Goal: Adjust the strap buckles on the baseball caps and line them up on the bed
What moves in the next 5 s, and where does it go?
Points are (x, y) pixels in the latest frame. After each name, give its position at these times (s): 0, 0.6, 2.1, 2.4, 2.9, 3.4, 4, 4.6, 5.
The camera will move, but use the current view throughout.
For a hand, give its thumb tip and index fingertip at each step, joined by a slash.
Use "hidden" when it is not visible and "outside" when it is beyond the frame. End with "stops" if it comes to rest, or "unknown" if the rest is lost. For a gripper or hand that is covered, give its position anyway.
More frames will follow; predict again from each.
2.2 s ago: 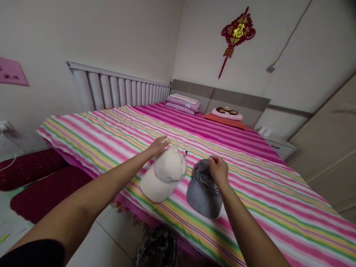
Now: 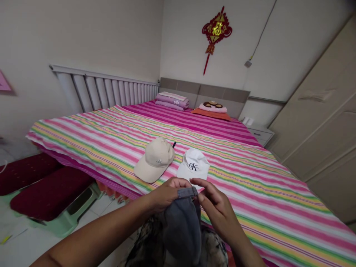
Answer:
gray "Always" baseball cap: (182, 225) (175, 228) (179, 228) (175, 228) (177, 226) (178, 221) (156, 198) (155, 159) (156, 158)
left hand: (194, 192)/(192, 194) (188, 197)/(186, 197) (190, 196)/(189, 202) (191, 199)/(190, 205) (191, 198)/(190, 202) (184, 191)/(183, 193) (145, 161)/(145, 162) (155, 128)/(150, 126) (153, 173)/(154, 159)
right hand: (199, 192)/(193, 180) (194, 200)/(186, 191) (198, 204)/(191, 191) (196, 208)/(190, 197) (197, 198)/(193, 191) (197, 194)/(199, 202) (197, 169)/(194, 177) (174, 147)/(175, 146) (192, 163)/(194, 164)

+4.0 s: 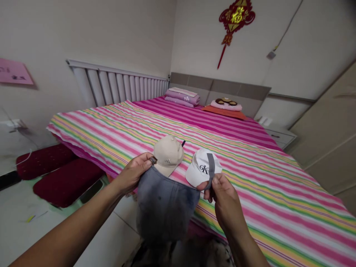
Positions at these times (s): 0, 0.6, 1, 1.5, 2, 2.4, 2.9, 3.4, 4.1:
gray "Always" baseball cap: (165, 205) (163, 158) stops
white CK baseball cap: (202, 168) (202, 168) (201, 169) (202, 170) (202, 171) (203, 201) (207, 252) (205, 263) outside
left hand: (154, 162)/(154, 163) (165, 125)/(159, 122) (161, 173)/(163, 159) (174, 206)/(183, 200) (188, 191)/(184, 182) (183, 176)/(194, 172) (192, 235)/(218, 206) (222, 222)/(223, 223) (218, 219)/(218, 229)
right hand: (212, 176)/(209, 184) (184, 147)/(185, 145) (203, 165)/(204, 166) (208, 156)/(212, 158) (209, 157)/(210, 159) (222, 221)/(221, 224) (232, 237)/(234, 234) (215, 227)/(211, 213) (222, 213)/(218, 219)

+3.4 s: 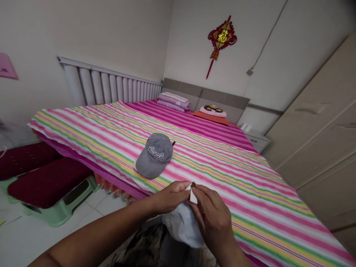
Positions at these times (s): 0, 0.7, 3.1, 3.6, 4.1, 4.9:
white CK baseball cap: (185, 222) (184, 230) hidden (156, 155) stops
right hand: (194, 200)/(191, 189) (200, 191)/(197, 198) unknown

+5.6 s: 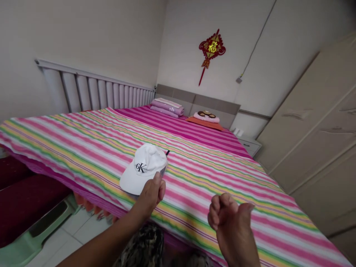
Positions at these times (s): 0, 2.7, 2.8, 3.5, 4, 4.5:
white CK baseball cap: (145, 167) (181, 209) (183, 212) (179, 218) (177, 237) outside
left hand: (157, 174)/(160, 198) (157, 249)/(162, 233) (157, 254)/(163, 236) (156, 257)/(161, 244) (158, 199)/(161, 197) (172, 222)/(175, 215)
right hand: (250, 202)/(223, 205) (217, 226)/(202, 210) unknown

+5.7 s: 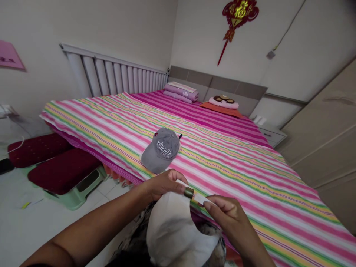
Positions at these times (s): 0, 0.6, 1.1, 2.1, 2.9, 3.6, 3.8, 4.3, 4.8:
white CK baseball cap: (176, 231) (178, 233) (178, 235) (180, 237) (181, 237) (184, 236) (184, 237) (183, 236) (187, 234)
left hand: (186, 189)/(187, 187) (190, 192)/(190, 190) (194, 195)/(192, 193) (195, 198)/(197, 196) (197, 196)/(197, 192) (198, 200)/(199, 191) (198, 201)/(200, 192) (199, 202)/(201, 193) (204, 202)/(207, 194)
right hand: (204, 201)/(207, 217) (203, 204)/(203, 219) (203, 203)/(200, 215) (204, 203)/(202, 214) (205, 199)/(207, 211) (206, 198)/(207, 207) (205, 199)/(207, 210) (207, 197)/(210, 207) (211, 198)/(215, 208)

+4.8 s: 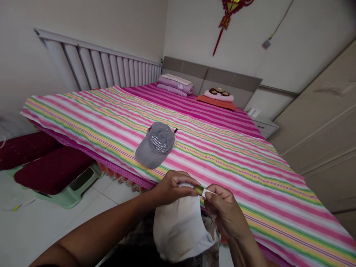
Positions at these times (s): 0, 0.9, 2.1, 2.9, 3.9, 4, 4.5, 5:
white CK baseball cap: (181, 227) (183, 232) (182, 232) (185, 232) (190, 230) (190, 231) (193, 231) (194, 232)
left hand: (198, 194)/(201, 187) (194, 189)/(196, 184) (193, 194)/(194, 189) (190, 189)/(191, 185) (192, 186)/(187, 188) (192, 187)/(188, 189) (196, 191)/(191, 191) (198, 193)/(194, 192)
right hand: (204, 190)/(209, 200) (199, 187)/(200, 197) (195, 195)/(198, 202) (196, 192)/(196, 203) (206, 198)/(208, 209) (206, 198)/(209, 206) (206, 194)/(210, 203) (203, 194)/(206, 202)

